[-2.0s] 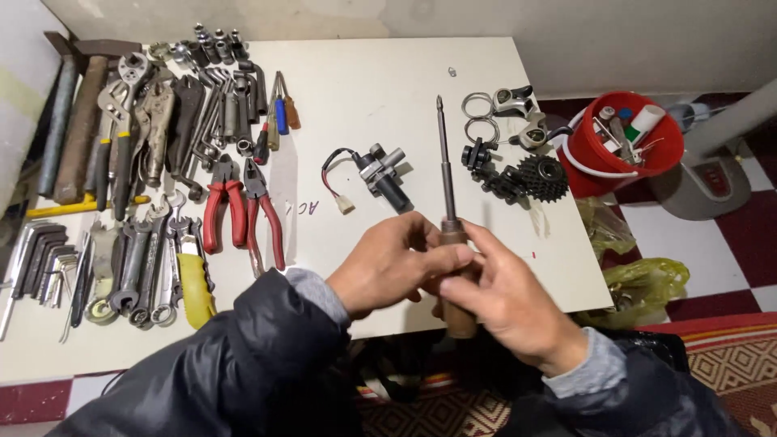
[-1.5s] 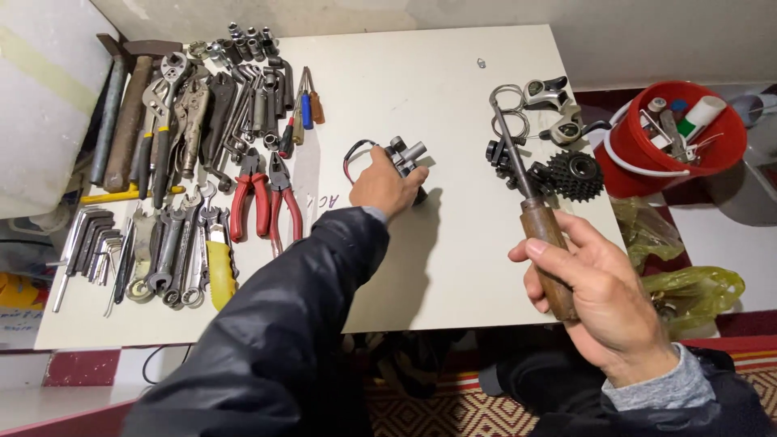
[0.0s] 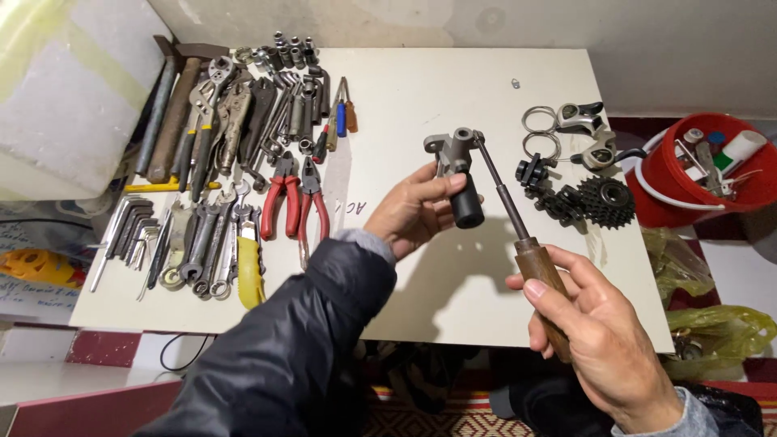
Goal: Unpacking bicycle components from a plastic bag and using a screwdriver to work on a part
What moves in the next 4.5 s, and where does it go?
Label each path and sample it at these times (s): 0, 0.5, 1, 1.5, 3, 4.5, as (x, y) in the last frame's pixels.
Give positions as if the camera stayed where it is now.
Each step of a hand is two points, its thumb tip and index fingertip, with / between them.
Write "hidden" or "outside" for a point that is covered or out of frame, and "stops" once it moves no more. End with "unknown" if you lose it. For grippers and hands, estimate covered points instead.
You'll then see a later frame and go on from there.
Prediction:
wooden-handled screwdriver: (526, 243) (505, 304) (481, 347) (486, 342) (485, 322) (495, 319)
black and silver ignition switch with wires: (459, 174) (420, 218) (411, 225) (409, 225) (414, 219) (424, 210)
left hand: (461, 183)/(452, 160) (396, 200)/(425, 201) (386, 199)/(418, 200) (398, 202)/(396, 199) (402, 196)/(394, 198) (400, 207)/(404, 186)
right hand: (532, 286)/(525, 252) (522, 357)/(517, 306) (489, 394)/(494, 347) (517, 383)/(483, 369) (494, 365)/(502, 341) (507, 368)/(513, 330)

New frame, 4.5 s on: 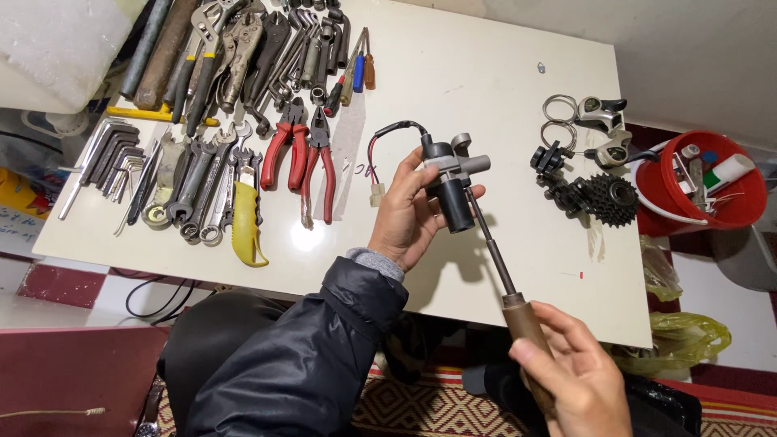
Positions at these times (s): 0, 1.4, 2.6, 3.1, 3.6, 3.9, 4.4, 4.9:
wooden-handled screwdriver: (511, 296) (506, 303) (492, 305) (492, 304) (491, 302) stops
left hand: (434, 169)/(436, 150) (419, 156)/(427, 155) (435, 164)/(427, 146) stops
right hand: (520, 344)/(526, 309) (516, 350)/(528, 312) (508, 354)/(515, 312) (522, 351)/(512, 315) (521, 350)/(511, 314) (523, 348)/(512, 315) (515, 350)/(510, 314) (496, 349)/(513, 310)

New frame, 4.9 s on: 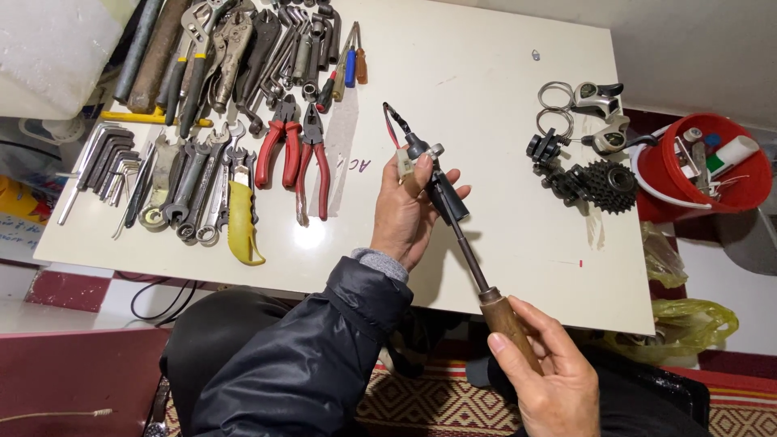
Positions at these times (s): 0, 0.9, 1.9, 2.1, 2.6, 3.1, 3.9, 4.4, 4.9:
left hand: (424, 158)/(418, 151) (443, 174)/(427, 146) (438, 164)/(424, 141) (439, 165)/(425, 143) (439, 166)/(428, 144) (438, 166)/(428, 144) (439, 167)/(429, 145) (437, 162)/(428, 141) (435, 160)/(422, 158)
right hand: (493, 341)/(511, 301) (522, 337)/(511, 304) (512, 337)/(519, 300) (504, 340)/(520, 302) (507, 341)/(521, 304) (511, 340)/(523, 303) (511, 342)/(522, 303) (512, 344)/(526, 304) (494, 343)/(505, 306)

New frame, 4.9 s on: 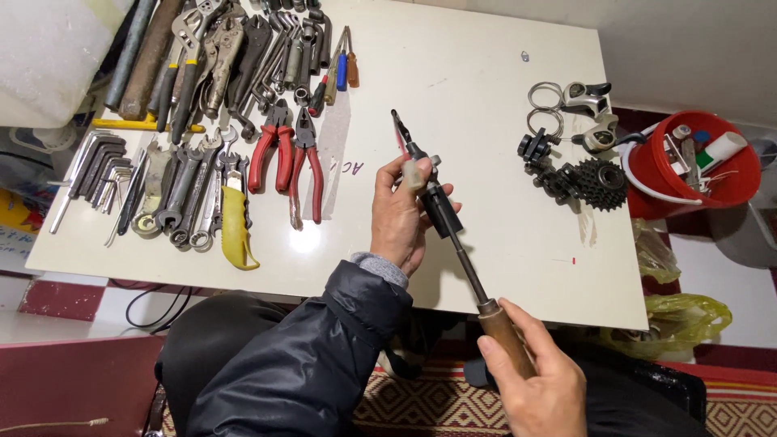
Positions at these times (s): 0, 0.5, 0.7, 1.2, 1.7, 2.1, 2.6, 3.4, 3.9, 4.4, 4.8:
wooden-handled screwdriver: (484, 301) (487, 297) (494, 290) (487, 284) (497, 242) (482, 186) (477, 192) (483, 187) (481, 190) (485, 195) (485, 189)
black and silver ignition switch with wires: (431, 191) (427, 188) (427, 185) (422, 181) (418, 139) (383, 94) (388, 99) (413, 94) (417, 102) (425, 108) (428, 111)
left hand: (425, 161)/(412, 159) (422, 160)/(405, 155) (422, 160)/(408, 157) (417, 157)/(402, 152) (412, 107)/(393, 103) (368, 61)/(348, 54) (366, 73)/(355, 63) (403, 65)/(386, 61) (411, 74)/(391, 72) (422, 82)/(401, 77) (423, 84)/(404, 81)
right hand: (487, 342)/(497, 304) (536, 335)/(505, 309) (522, 344)/(540, 313) (509, 338)/(529, 304) (516, 278)/(518, 248) (486, 222)/(501, 186) (467, 218)/(488, 206) (482, 184)/(474, 197) (479, 189)/(475, 187) (476, 199)/(484, 195) (473, 187)/(468, 194)

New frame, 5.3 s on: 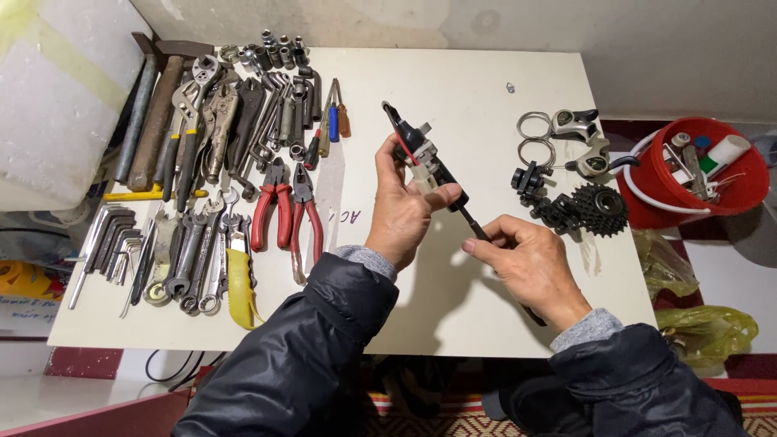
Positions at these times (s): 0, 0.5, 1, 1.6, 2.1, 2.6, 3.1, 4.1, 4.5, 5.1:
wooden-handled screwdriver: (490, 246) (496, 239) (494, 241) (498, 240) (499, 243) (501, 237) (489, 244) (464, 254) (464, 257) (471, 261)
black and silver ignition switch with wires: (432, 168) (410, 152) (409, 156) (410, 158) (412, 158) (411, 157) (402, 156) (386, 170) (394, 171) (400, 173)
left hand: (464, 186)/(408, 134) (428, 170)/(384, 126) (396, 147)/(384, 134) (396, 149)/(385, 140) (399, 148)/(387, 134) (401, 145)/(389, 136) (396, 144)/(381, 133) (352, 136)/(369, 148) (361, 133)/(376, 148) (369, 135)/(384, 150)
right hand: (470, 242)/(477, 242) (528, 264)/(513, 272) (525, 261)/(505, 261) (538, 248)/(512, 264) (522, 265)/(505, 259) (523, 277)/(519, 242) (521, 285)/(507, 256) (492, 304)/(490, 259) (492, 292)/(485, 262) (499, 293)/(486, 261)

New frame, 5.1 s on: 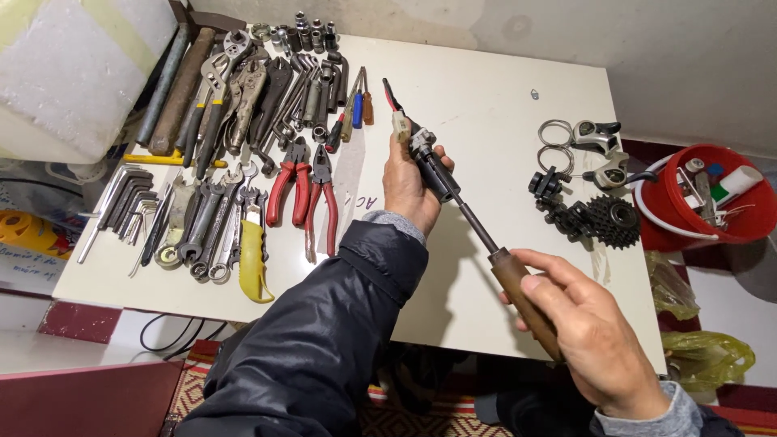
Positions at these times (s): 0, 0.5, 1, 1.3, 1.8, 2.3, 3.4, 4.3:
wooden-handled screwdriver: (495, 251) (502, 256) (494, 250) (498, 248) (502, 251) (508, 250) (510, 254) (514, 258)
left hand: (403, 119)/(415, 137) (403, 118)/(417, 136) (412, 123)/(419, 126) (410, 127)/(418, 129) (417, 126)/(418, 135) (413, 127)/(407, 140) (421, 133)/(401, 141) (429, 141)/(406, 147)
right hand: (523, 284)/(509, 254) (507, 302)/(512, 248) (514, 304)/(511, 247) (512, 295)/(517, 250) (503, 301)/(520, 251) (508, 293)/(523, 251) (515, 300)/(530, 262) (515, 279)/(518, 264)

